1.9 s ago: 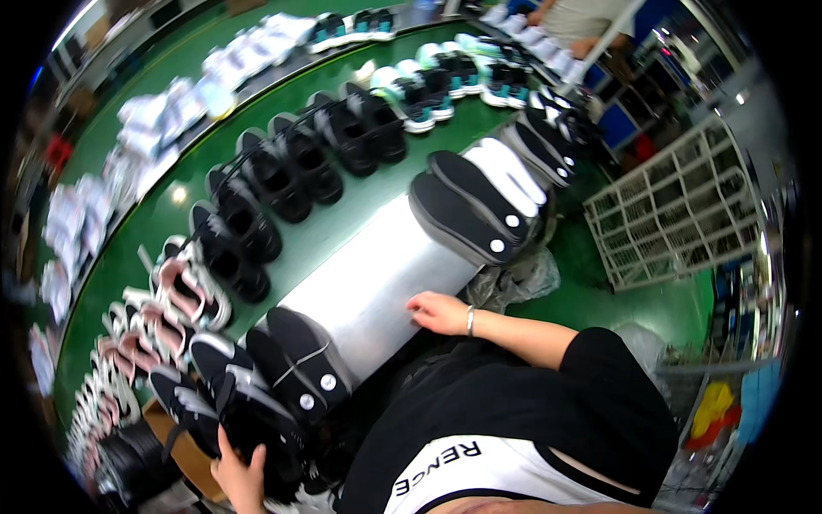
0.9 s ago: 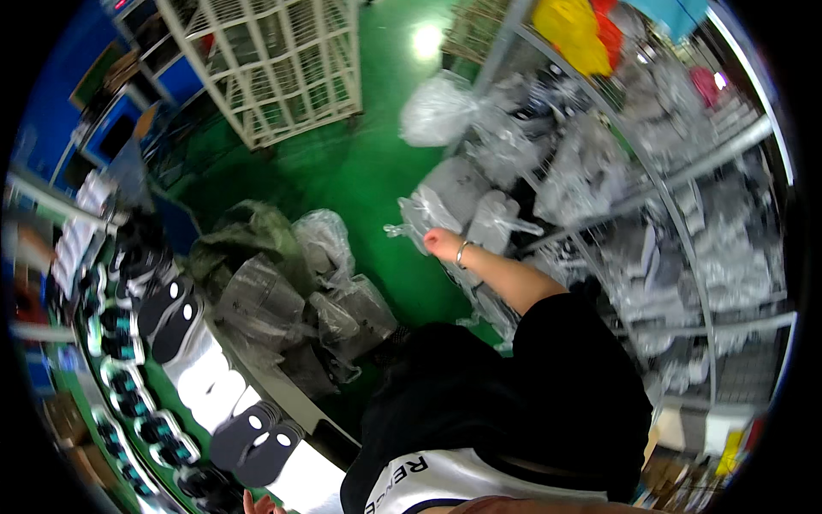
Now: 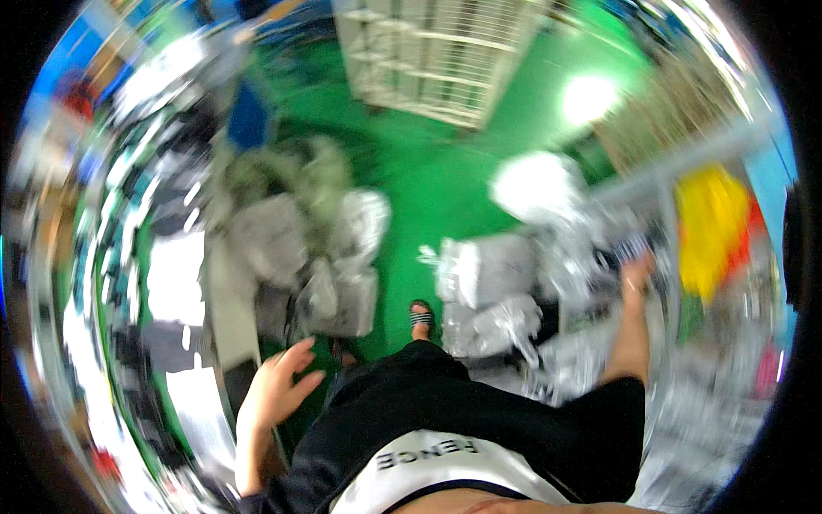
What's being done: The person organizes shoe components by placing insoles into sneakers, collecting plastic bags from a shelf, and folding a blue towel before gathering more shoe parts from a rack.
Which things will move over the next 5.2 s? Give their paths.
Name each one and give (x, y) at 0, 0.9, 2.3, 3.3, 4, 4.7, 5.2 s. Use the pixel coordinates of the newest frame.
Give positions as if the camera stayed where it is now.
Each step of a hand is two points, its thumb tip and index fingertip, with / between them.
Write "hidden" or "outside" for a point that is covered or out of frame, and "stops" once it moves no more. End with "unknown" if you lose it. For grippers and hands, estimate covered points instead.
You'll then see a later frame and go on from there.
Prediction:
clear plastic bottle: (629, 251) (292, 347) (219, 432) (341, 287) (210, 344) outside outside
pair of black and grey sneakers: outside outside outside (156, 244) (154, 269) stops
left hand: (320, 378)/(308, 341) (325, 385)/(305, 367) outside (148, 257)/(149, 261) (204, 387)/(165, 355) outside (186, 476)/(177, 480)
right hand: (627, 258)/(641, 250) (334, 361)/(328, 359) (237, 440)/(233, 435) (361, 311)/(366, 304) (229, 370)/(222, 365) (207, 447)/(197, 443) (121, 277)/(121, 270)

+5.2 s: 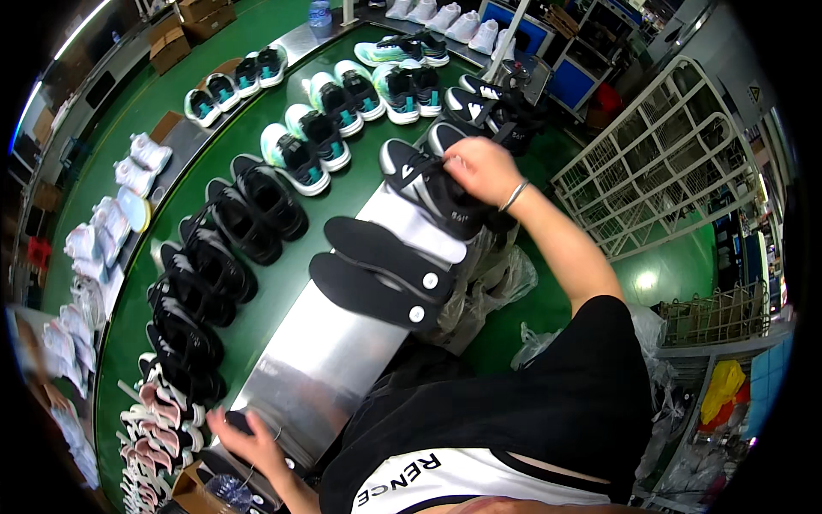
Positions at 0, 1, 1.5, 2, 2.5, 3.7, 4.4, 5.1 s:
black and grey strap sneaker: (485, 121) (486, 105) (373, 100) (283, 378) (281, 377) (276, 372) (278, 374) (282, 367)
black and grey strap sneaker: (502, 102) (506, 88) (430, 90) (289, 334) (295, 342) stops
black insole with white sticker: (372, 292) (372, 292) (372, 292) (372, 292) (360, 282) (299, 379) (303, 386) hidden
left hand: (248, 415)/(219, 411) (358, 331)/(331, 325) (337, 316)/(306, 298) (324, 398)/(283, 388) (313, 383)/(301, 378) (276, 364)/(275, 357) (277, 364)/(276, 355) (277, 353)/(279, 350)
right hand: (452, 164)/(451, 158) (528, 112)/(527, 106) (457, 102)/(454, 79) (326, 384)/(323, 370) (363, 307)/(367, 284) (309, 388)/(311, 380) (330, 391)/(330, 384) (340, 363)/(340, 356)

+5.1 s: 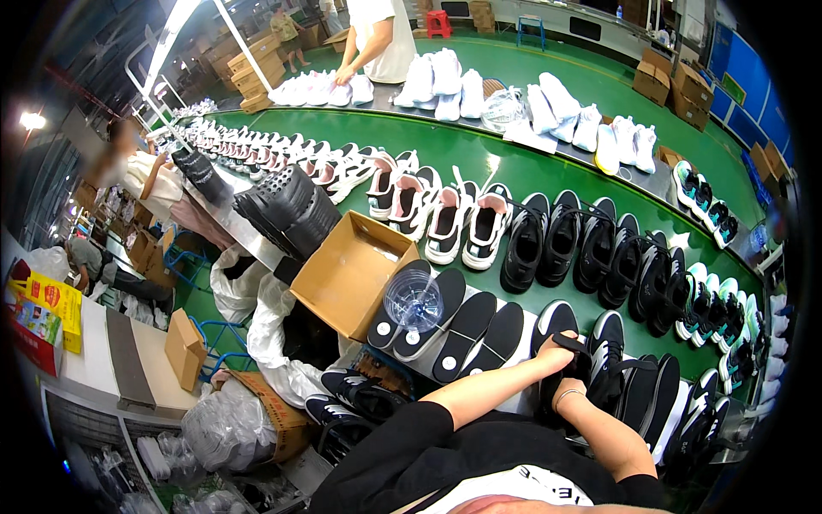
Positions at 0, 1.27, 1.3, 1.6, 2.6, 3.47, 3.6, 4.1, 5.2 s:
clear plastic bottle: (414, 299) (414, 299) (414, 299) (414, 299) (421, 298) (431, 302) stops
left hand: (576, 345)/(577, 345) (583, 356)/(581, 355) (583, 356)/(581, 354) (573, 356)/(566, 357) (413, 313)/(407, 313) (578, 320)/(575, 297) (627, 335)/(624, 312) (666, 364)/(659, 346) (604, 394)/(629, 365)
right hand: (558, 397)/(560, 395) (576, 366)/(570, 376) (576, 366)/(571, 377) (576, 366)/(571, 377) (651, 411)/(665, 406) (643, 419)/(669, 407) (642, 418)/(669, 405) (634, 424)/(662, 408) (658, 427)/(667, 429)

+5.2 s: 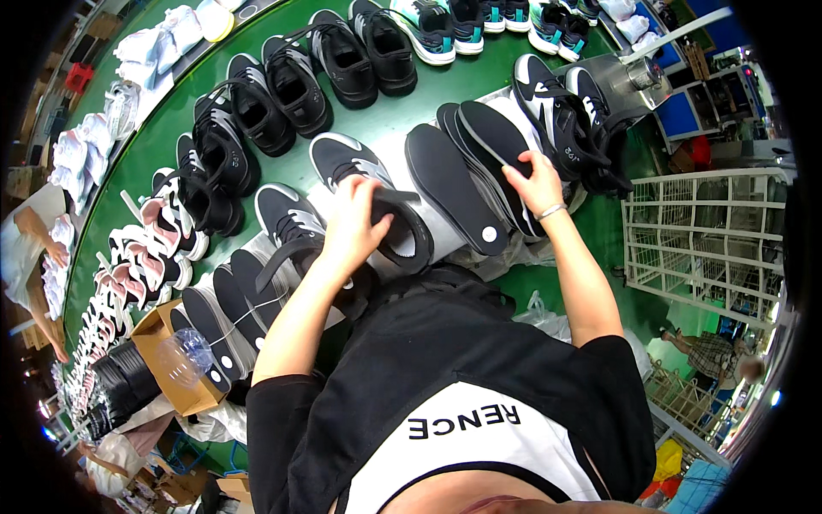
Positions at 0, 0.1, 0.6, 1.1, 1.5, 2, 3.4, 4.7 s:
black and grey strap sneaker: (370, 199) (371, 200) (354, 185) (372, 193) (380, 197) (377, 197) (387, 202) (386, 198)
black insole with white sticker: (501, 148) (514, 167) (468, 260) (419, 238) (419, 232) (396, 209) (416, 226) (416, 237)
left hand: (389, 221)/(376, 174) (395, 233)/(387, 190) (378, 186)/(368, 162) (379, 185)/(377, 174) (378, 188)/(372, 174) (377, 186)/(376, 183) (378, 189)/(379, 186) (394, 241)/(394, 232)
right hand: (510, 169)/(525, 159) (522, 166)/(521, 171) (455, 260)/(458, 270) (404, 236)/(411, 227) (440, 273)/(441, 243) (406, 231)/(406, 225) (438, 265)/(436, 250) (441, 229)/(430, 225)

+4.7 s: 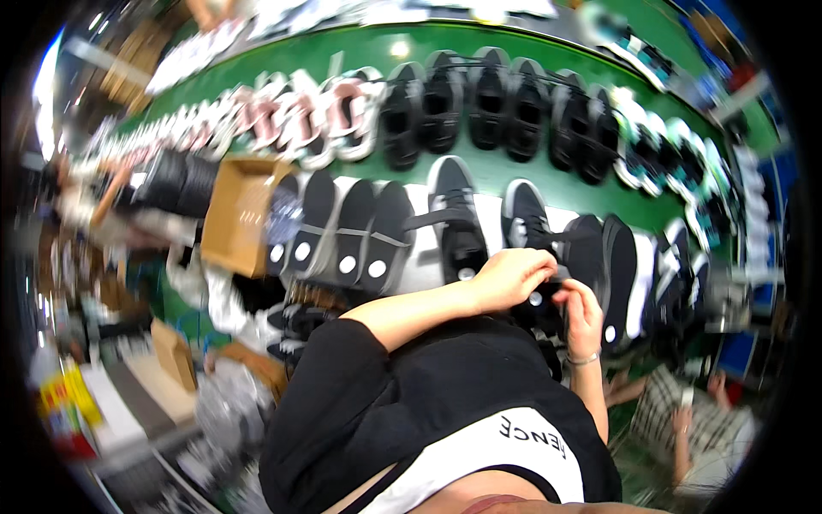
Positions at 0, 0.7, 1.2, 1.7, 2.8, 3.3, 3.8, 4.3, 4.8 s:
left hand: (547, 275)/(550, 269) (366, 314)/(404, 233) unknown
right hand: (573, 293)/(564, 285) (553, 299)/(560, 284) (551, 432)/(556, 425) (488, 505)/(486, 503) outside outside outside outside outside

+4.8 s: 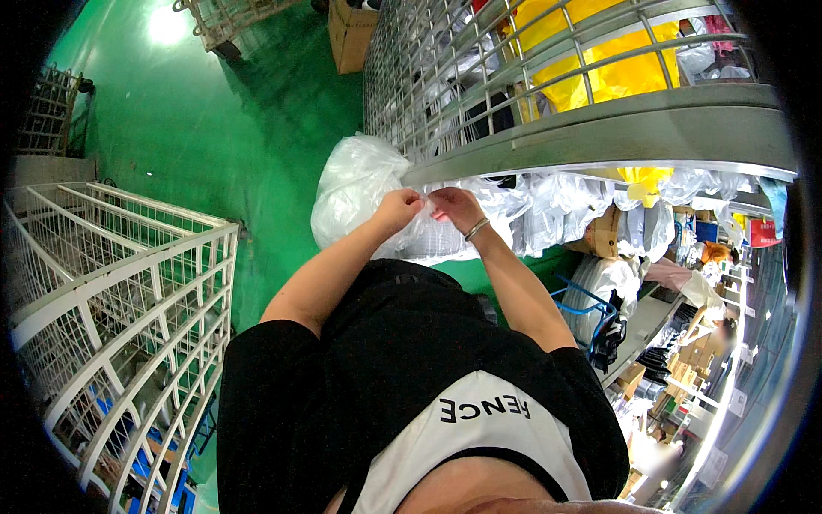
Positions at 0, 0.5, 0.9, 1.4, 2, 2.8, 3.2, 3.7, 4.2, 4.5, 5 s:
stuffed white plastic bag: (358, 193) (361, 186) (353, 178) (360, 186) (358, 182) (361, 180) (359, 173) (360, 172) (352, 187) (361, 209) (327, 264)
left hand: (423, 204)/(418, 203) (419, 203)/(414, 203) (405, 194)/(400, 188) (406, 201)/(400, 196) (400, 194)/(396, 188) (407, 195)/(403, 194) (411, 197)/(408, 192) (421, 197)/(413, 196) (385, 257)/(380, 264) (401, 297)/(393, 306) (325, 316)/(328, 321)
right hand: (434, 199)/(430, 201) (423, 203)/(430, 200) (415, 194)/(410, 199) (414, 205)/(415, 207) (405, 195)/(407, 202) (413, 205)/(415, 207) (419, 200)/(415, 204) (446, 186)/(442, 193) (382, 233)/(386, 210) (398, 222)/(411, 188) (399, 289)/(398, 266)

